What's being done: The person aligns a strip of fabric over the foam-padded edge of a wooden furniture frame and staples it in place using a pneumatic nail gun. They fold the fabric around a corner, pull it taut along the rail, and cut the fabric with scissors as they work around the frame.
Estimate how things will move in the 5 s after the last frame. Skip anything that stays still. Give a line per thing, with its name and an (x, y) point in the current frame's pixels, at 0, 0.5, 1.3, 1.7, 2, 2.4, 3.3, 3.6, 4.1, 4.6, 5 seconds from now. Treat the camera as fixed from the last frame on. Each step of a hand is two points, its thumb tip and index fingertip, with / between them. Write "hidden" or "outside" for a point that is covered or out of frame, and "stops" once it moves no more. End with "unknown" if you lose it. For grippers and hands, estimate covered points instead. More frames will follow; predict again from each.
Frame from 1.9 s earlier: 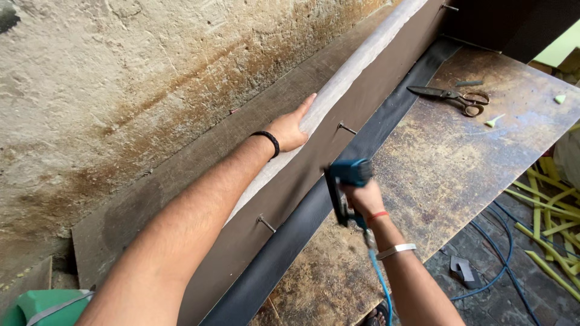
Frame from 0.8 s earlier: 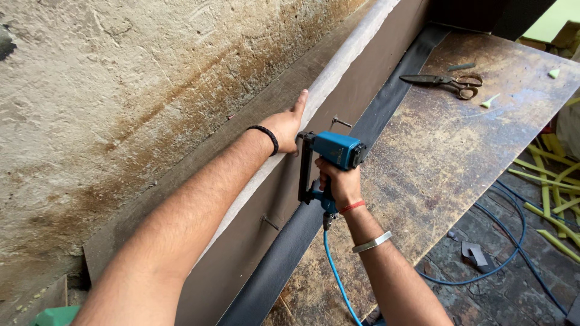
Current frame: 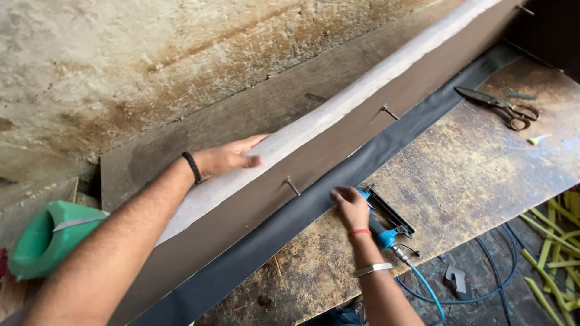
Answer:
blue pneumatic staple gun: (384, 222) (384, 222) (384, 222) (384, 222) (375, 216) (348, 181) (330, 173) (316, 184) (353, 201) (351, 214) (351, 214)
grey upholstery fabric: (276, 149) (263, 158) (291, 153) (287, 156) (294, 131) (297, 122) (299, 125) (300, 127) (292, 126) (287, 110) (293, 104)
left hand: (261, 162)/(271, 138) (193, 149)/(227, 141) (284, 123)/(292, 89) (269, 161)/(283, 110) (268, 151)/(292, 98) (279, 141)/(303, 89) (275, 151)/(300, 95) (271, 170)/(301, 99) (276, 160)/(284, 110) (262, 140)/(271, 91) (243, 125)/(254, 88)
right hand: (331, 190)/(334, 186) (265, 138)/(260, 141) (275, 151)/(270, 135) (281, 155)/(272, 154) (331, 222)/(355, 209) (333, 182)/(338, 174) (305, 175)/(308, 176) (292, 190)/(294, 187) (324, 209)/(337, 199) (280, 99)/(280, 85) (292, 48)/(297, 56)

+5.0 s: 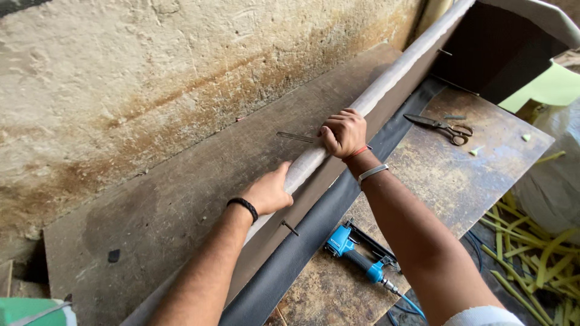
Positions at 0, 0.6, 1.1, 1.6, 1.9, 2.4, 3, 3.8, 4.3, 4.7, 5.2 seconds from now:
large brass-handled scissors: (441, 127) (441, 127) (441, 127) (441, 127) (441, 127) (441, 127) (441, 127) (413, 144) (347, 226) (314, 245) (299, 276)
grey upholstery fabric: (306, 165) (298, 165) (291, 170) (304, 166) (331, 154) (359, 109) stops
left hand: (288, 199)/(287, 163) (298, 190)/(285, 176) (307, 194)/(287, 178) (328, 184)/(308, 164) (371, 151)/(353, 133) (376, 110)/(360, 108) (347, 116)/(342, 123) (321, 130)/(313, 125) (255, 215)/(231, 200) (235, 247)/(209, 225) outside
right hand: (324, 131)/(326, 135) (333, 125)/(332, 130) (339, 131)/(340, 135) (346, 130)/(347, 130) (363, 127)/(363, 124) (426, 42)/(421, 47) (444, 75)/(453, 57) (414, 156)/(424, 152) (368, 241)/(373, 237) (331, 259)/(331, 248) (268, 294)/(254, 287)

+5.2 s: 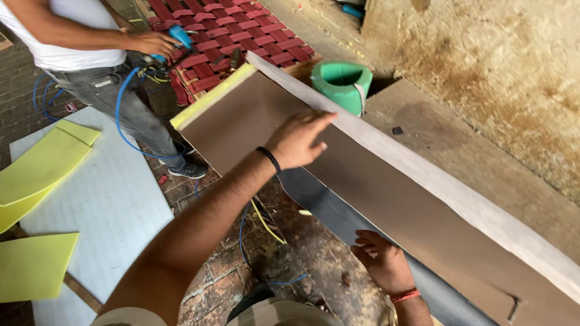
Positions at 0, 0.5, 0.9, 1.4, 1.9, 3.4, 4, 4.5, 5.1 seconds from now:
large brass-handled scissors: (369, 284) (323, 245) (258, 190) stops
grey upholstery fabric: (390, 152) (331, 117) (331, 124) (283, 89) (247, 90) (234, 90) (223, 111) (226, 119) (234, 119)
left hand: (323, 144)/(335, 113) (254, 81)/(269, 64) (263, 94)/(269, 89) (239, 94)/(237, 95) (170, 129)/(173, 126) (175, 153)/(176, 161) (185, 170)/(182, 165) (181, 155)/(185, 162) (205, 135)/(213, 118)
right hand: (355, 249)/(359, 233) (276, 161)/(281, 150) (256, 121)/(264, 103) (266, 110)/(266, 85) (274, 101)/(274, 92) (186, 162)/(204, 132) (195, 154)/(215, 131) (217, 140)/(214, 155) (226, 154)/(222, 163)

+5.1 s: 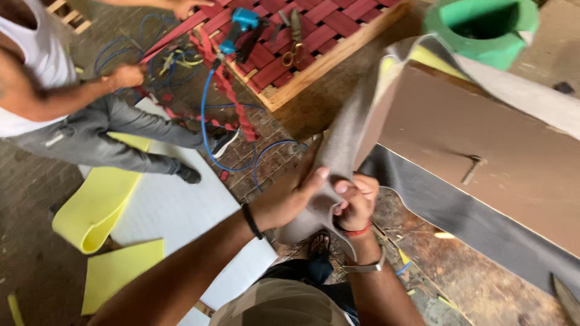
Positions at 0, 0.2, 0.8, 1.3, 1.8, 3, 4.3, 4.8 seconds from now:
blue pneumatic staple gun: hidden hidden outside outside (460, 267) (461, 234) (484, 243) (484, 243)
grey upholstery fabric: (349, 131) (346, 137) (435, 80) (307, 121) (347, 118) (352, 106) (408, 86) (393, 73)
left hand: (320, 170)/(317, 135) (328, 188)/(318, 154) (288, 182)/(285, 165) (288, 173)/(291, 152) (324, 178)/(321, 137) (314, 202)/(320, 134) (393, 103)/(379, 76) (386, 98)/(371, 60)
right hand: (344, 184)/(339, 197) (335, 187)/(324, 191) outside outside (434, 275)/(439, 253) (431, 236)/(443, 211) (422, 94)/(410, 116) (399, 168)/(404, 173)

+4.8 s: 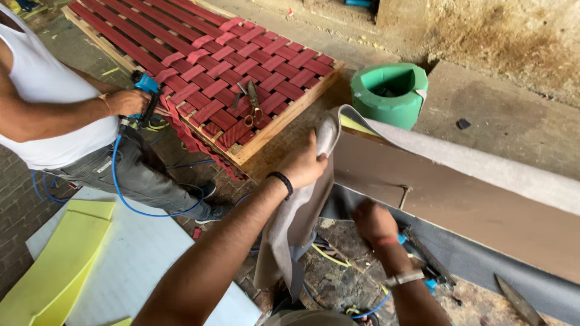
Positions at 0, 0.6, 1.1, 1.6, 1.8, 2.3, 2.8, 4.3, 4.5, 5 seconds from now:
blue pneumatic staple gun: (419, 260) (398, 250) (367, 196) (357, 216) (364, 221) (349, 240) (341, 253) outside (468, 319) (468, 319)
large brass-handled scissors: (518, 303) (518, 303) (518, 303) (518, 303) (518, 303) (518, 303) (518, 303) (518, 303) outside outside
grey upholstery fabric: (326, 136) (326, 137) (320, 141) (314, 150) (312, 154) (316, 154) (311, 164) (309, 166) (310, 165) (325, 141)
left hand: (325, 155)/(309, 127) (323, 159)/(309, 128) (318, 166)/(306, 128) (299, 193)/(289, 157) (299, 199)/(291, 155) (300, 212)/(294, 155) (291, 243)/(281, 176) (291, 241)/(282, 180) (297, 235)/(293, 173) (305, 173)/(319, 154)
right hand: (350, 208)/(355, 212) (378, 248)/(390, 236) (353, 197)/(348, 188) (337, 212)/(337, 202) (342, 213)/(341, 198) (340, 240)/(332, 220) (329, 248)/(330, 238) outside outside outside

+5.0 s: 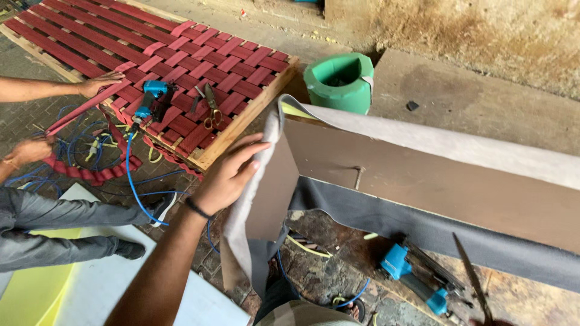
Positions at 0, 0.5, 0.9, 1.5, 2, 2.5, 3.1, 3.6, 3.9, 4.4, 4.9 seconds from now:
blue pneumatic staple gun: (420, 276) (420, 276) (420, 276) (420, 276) (420, 276) (420, 276) (420, 276) (420, 276) (409, 253) (313, 167) (312, 170)
large brass-handled scissors: (477, 286) (345, 225) (329, 207) (327, 198) (328, 197) (332, 196) (354, 226) (351, 224) (351, 224) hidden hidden
grey upholstery fabric: (272, 131) (290, 136) (289, 134) (287, 132) (288, 130) (291, 130) (286, 128) (281, 120) (280, 120) (280, 124) (278, 127)
left hand: (256, 164)/(267, 145) (301, 131)/(300, 128) (302, 131)/(304, 125) (301, 126)/(304, 121) (302, 124)/(304, 121) (304, 124)/(306, 119) (290, 132)/(286, 118) (284, 125)/(287, 118) (284, 123)/(290, 111) stops
right hand: (465, 290)/(482, 290) (332, 259)/(347, 253) (314, 236)/(331, 243) (315, 229)/(331, 234) (315, 229)/(334, 239) (320, 226)/(340, 235) (348, 240)/(355, 235) (387, 287)/(423, 255) (393, 259)/(408, 255) (309, 179)/(307, 174) (310, 188)/(306, 181)

